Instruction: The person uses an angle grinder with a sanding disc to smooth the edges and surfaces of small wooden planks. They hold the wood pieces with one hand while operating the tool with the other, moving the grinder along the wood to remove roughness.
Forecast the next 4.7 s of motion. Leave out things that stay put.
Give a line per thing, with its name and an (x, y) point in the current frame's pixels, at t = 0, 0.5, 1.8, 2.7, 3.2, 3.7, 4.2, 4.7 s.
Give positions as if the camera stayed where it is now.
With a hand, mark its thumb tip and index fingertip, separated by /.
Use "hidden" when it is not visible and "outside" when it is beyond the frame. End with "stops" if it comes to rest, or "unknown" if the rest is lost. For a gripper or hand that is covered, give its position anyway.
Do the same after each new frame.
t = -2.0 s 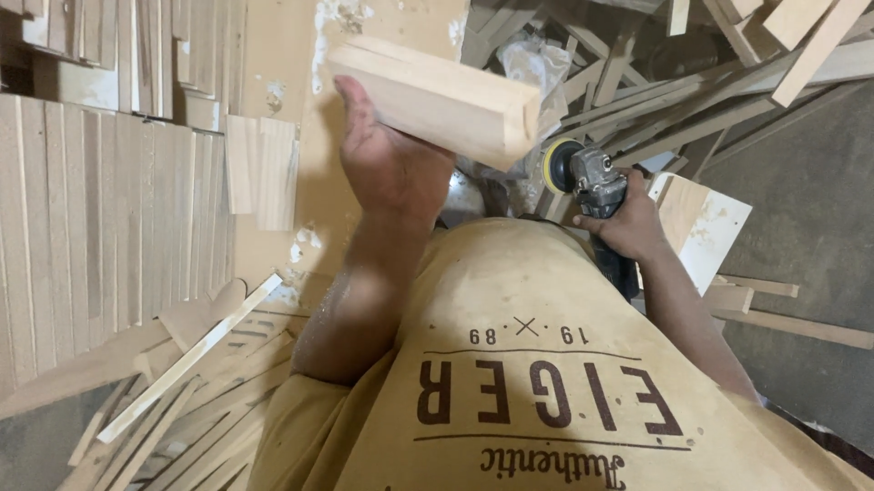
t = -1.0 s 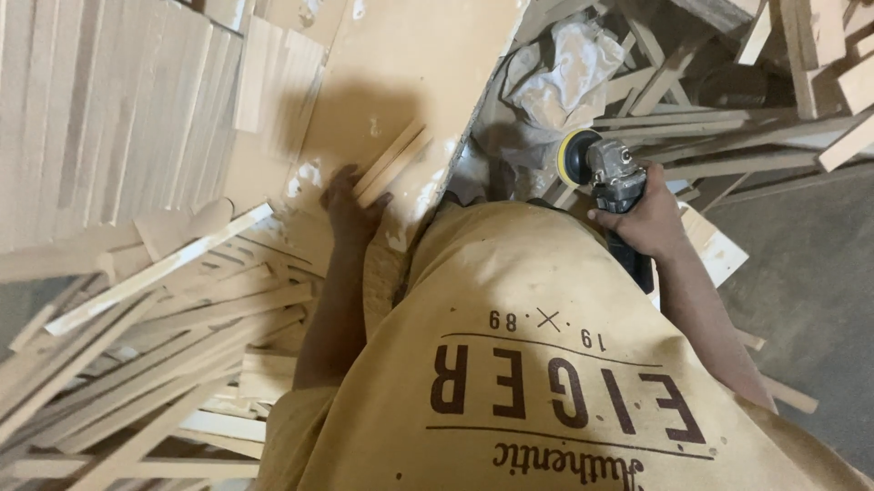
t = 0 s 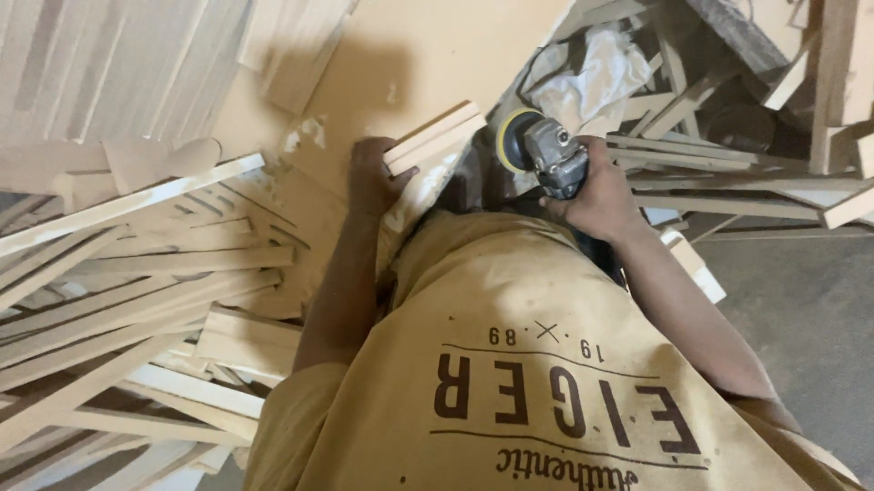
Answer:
angle grinder with yellow sanding disc: (560, 165) (452, 164) (519, 157) (590, 216) (604, 210) (599, 191) (547, 167) (552, 165)
small wooden plank: (430, 131) (424, 130) (430, 124) (435, 97) (442, 99) (467, 95) (481, 81) (482, 80)
small wooden plank: (438, 146) (413, 154) (438, 137) (424, 109) (432, 109) (463, 110) (474, 95) (475, 95)
left hand: (417, 167)/(393, 143) (413, 164)/(393, 144) (412, 160)/(393, 137) (483, 131)/(494, 123) (473, 141)/(498, 118) (468, 125)/(476, 91) (468, 106)/(488, 74) (475, 110)/(490, 74)
right hand: (540, 199)/(576, 140) (460, 205)/(474, 147) (501, 192)/(542, 142) (561, 233)/(608, 208) (574, 220)/(622, 200) (567, 197)/(595, 175) (526, 175)/(542, 153) (517, 174)/(543, 148)

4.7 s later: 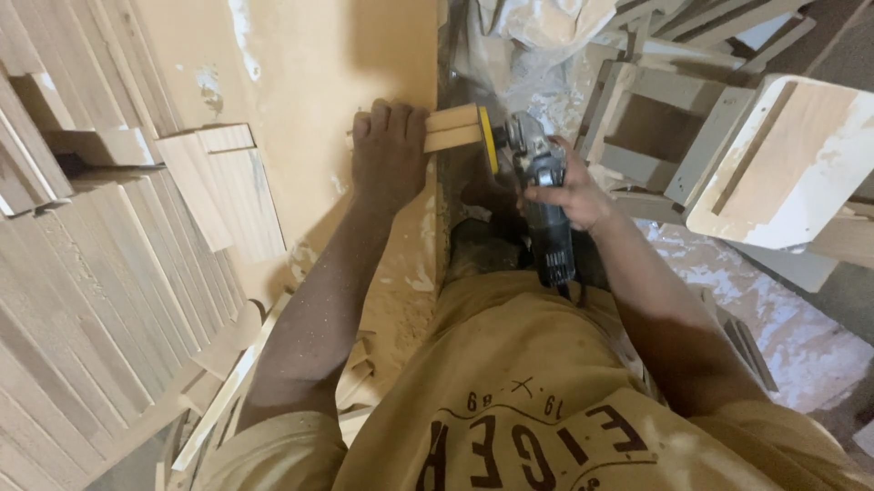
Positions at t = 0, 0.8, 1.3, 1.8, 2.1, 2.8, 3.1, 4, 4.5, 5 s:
angle grinder with yellow sanding disc: (544, 166) (538, 175) (535, 155) (599, 157) (641, 160) (639, 146) (634, 151) (534, 150) stops
small wooden plank: (418, 123) (417, 123) (416, 120) (416, 122) (417, 121) (405, 137) (409, 148) (416, 130) stops
small wooden plank: (422, 142) (420, 143) (419, 139) (419, 140) (421, 140) (419, 124) (424, 138) (413, 110) stops
left hand: (432, 152)/(420, 114) (427, 152)/(422, 115) (424, 155)/(422, 116) (429, 145)/(420, 113) (431, 154)/(429, 110) (438, 146)/(393, 77) (389, 153)/(432, 111) (417, 143)/(402, 106) (418, 138)/(401, 108) (423, 138)/(400, 111)
right hand: (509, 200)/(522, 154) (515, 208)/(532, 147) (510, 188)/(529, 135) (565, 187)/(588, 146) (595, 177)/(629, 143) (609, 169)/(632, 126) (607, 172)/(619, 128) (525, 169)/(532, 148) (521, 177)/(521, 148) (521, 178)/(518, 145)

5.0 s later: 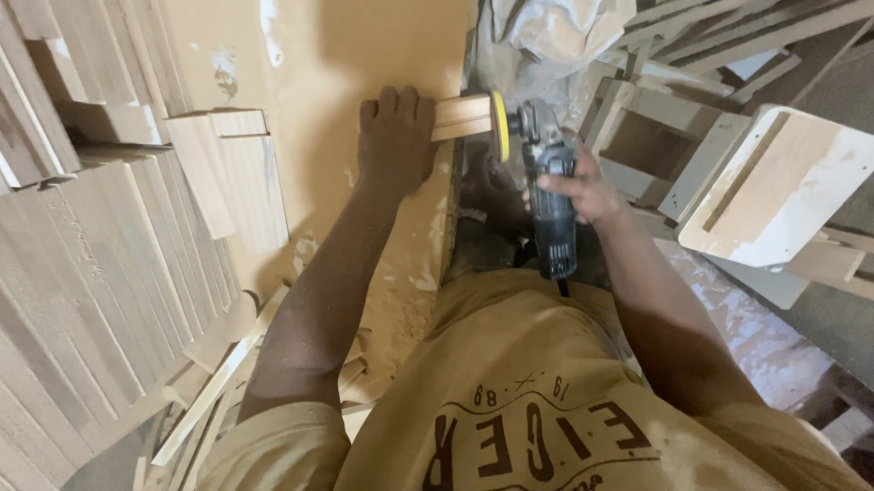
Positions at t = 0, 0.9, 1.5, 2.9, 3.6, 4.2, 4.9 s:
angle grinder with yellow sanding disc: (549, 161) (551, 168) (582, 167) (587, 191) (624, 195) (655, 201) (615, 252)
small wooden plank: (434, 132) (435, 131) (437, 148) (443, 153) (427, 136) (438, 147) (465, 245)
small wooden plank: (433, 113) (434, 114) (430, 141) (430, 156) (414, 147) (413, 161) (413, 161)
left hand: (439, 135)/(419, 107) (435, 141)/(421, 107) (444, 153)/(420, 125) (453, 157)/(422, 137) (446, 161)/(431, 130) (444, 170)/(423, 130) (470, 241)/(458, 214)
right hand: (537, 182)/(533, 150) (521, 192)/(531, 155) (554, 198)/(591, 143) (563, 228)/(613, 168) (594, 228)/(647, 169) (625, 234)/(680, 172) (594, 301)/(624, 203)

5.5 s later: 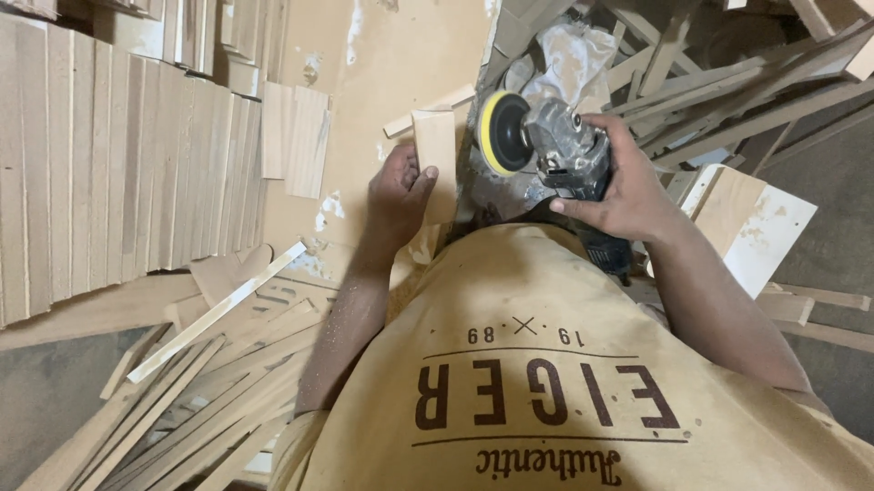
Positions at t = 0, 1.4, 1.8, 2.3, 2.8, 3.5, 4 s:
angle grinder with yellow sanding disc: (574, 160) (534, 141) (541, 169) (583, 162) (580, 158) (513, 148) (566, 148)
small wooden plank: (436, 165) (371, 124) (350, 112) (387, 139) (391, 159) (418, 187) (427, 187)
left hand: (438, 166)/(430, 155) (362, 136)/(358, 122) (331, 125)/(333, 112) (367, 144)/(371, 130) (388, 150)/(396, 133) (426, 174)/(434, 183) (435, 210)/(416, 159)
right hand: (551, 202)/(578, 121) (519, 183)/(542, 101) (525, 213)/(544, 134) (560, 203)/(593, 132) (554, 201)/(589, 127) (508, 201)/(515, 110) (550, 197)/(569, 117)

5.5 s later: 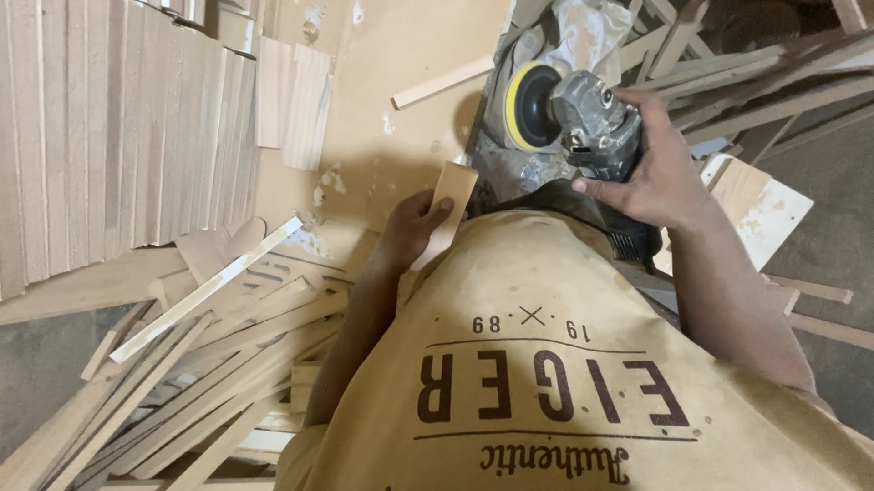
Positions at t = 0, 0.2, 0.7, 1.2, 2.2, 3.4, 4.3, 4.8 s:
angle grinder with yellow sanding disc: (601, 134) (585, 138) (535, 153) (567, 137) (573, 176) (695, 110) (745, 20) (728, 15)
small wooden plank: (444, 214) (440, 210) (432, 181) (431, 149) (358, 88) (439, 49) outside outside
small wooden plank: (442, 82) (442, 82) (442, 82) (442, 82) (442, 82) hidden (508, 40) (483, 72)
left hand: (454, 199)/(455, 216) (449, 210)/(447, 212) (441, 182)/(432, 180) (429, 152)/(429, 149) (334, 95)/(338, 72) (438, 23)/(445, 35) (485, 85)/(467, 85) (460, 90)/(432, 84)
right hand: (580, 184)/(615, 96) (570, 194)/(594, 106) (536, 208)/(537, 115) (544, 192)/(575, 99) (565, 231)/(577, 145) (670, 154)/(701, 78) (728, 71)/outside (699, 76)/outside

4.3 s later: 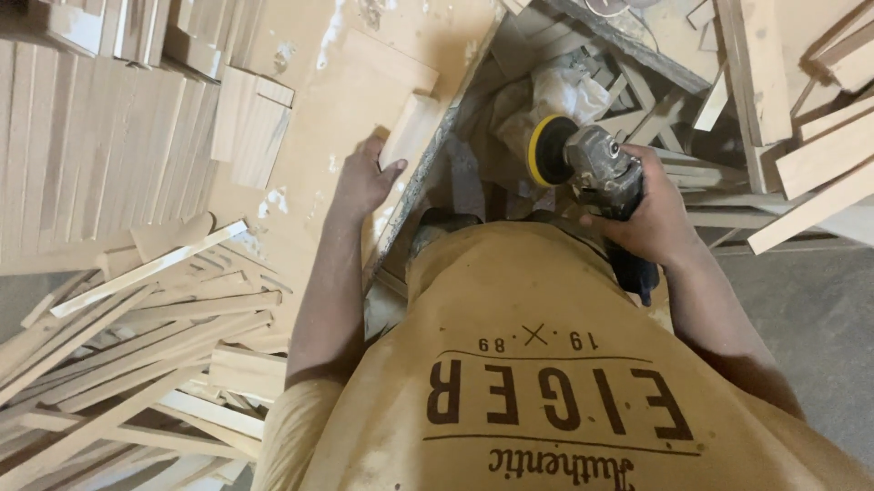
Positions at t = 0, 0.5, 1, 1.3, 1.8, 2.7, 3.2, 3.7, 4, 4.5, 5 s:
angle grinder with yellow sanding disc: (608, 179) (587, 174) (513, 195) (454, 191) (456, 202) (447, 227) (456, 187) (500, 212) (534, 218) (520, 217) (431, 218)
small wooden plank: (407, 140) (372, 164) (386, 209) (369, 188) (343, 184) (286, 132) (294, 124) (343, 153) (386, 246) (372, 206) (361, 200)
left hand: (402, 160)/(390, 152) (369, 164)/(349, 152) (389, 202)/(383, 174) (377, 196)/(373, 169) (329, 182)/(333, 160) (263, 141)/(265, 119) (269, 136)/(268, 108) (314, 143)/(306, 125) (380, 258)/(395, 221) (371, 220)/(367, 212) (356, 212)/(352, 200)
right hand: (584, 217)/(621, 146) (557, 216)/(594, 146) (492, 235)/(520, 157) (448, 240)/(455, 153) (451, 247)/(460, 167) (437, 274)/(447, 191) (433, 236)/(461, 157) (480, 250)/(509, 186) (504, 249)/(547, 192) (490, 254)/(532, 189) (428, 264)/(433, 184)

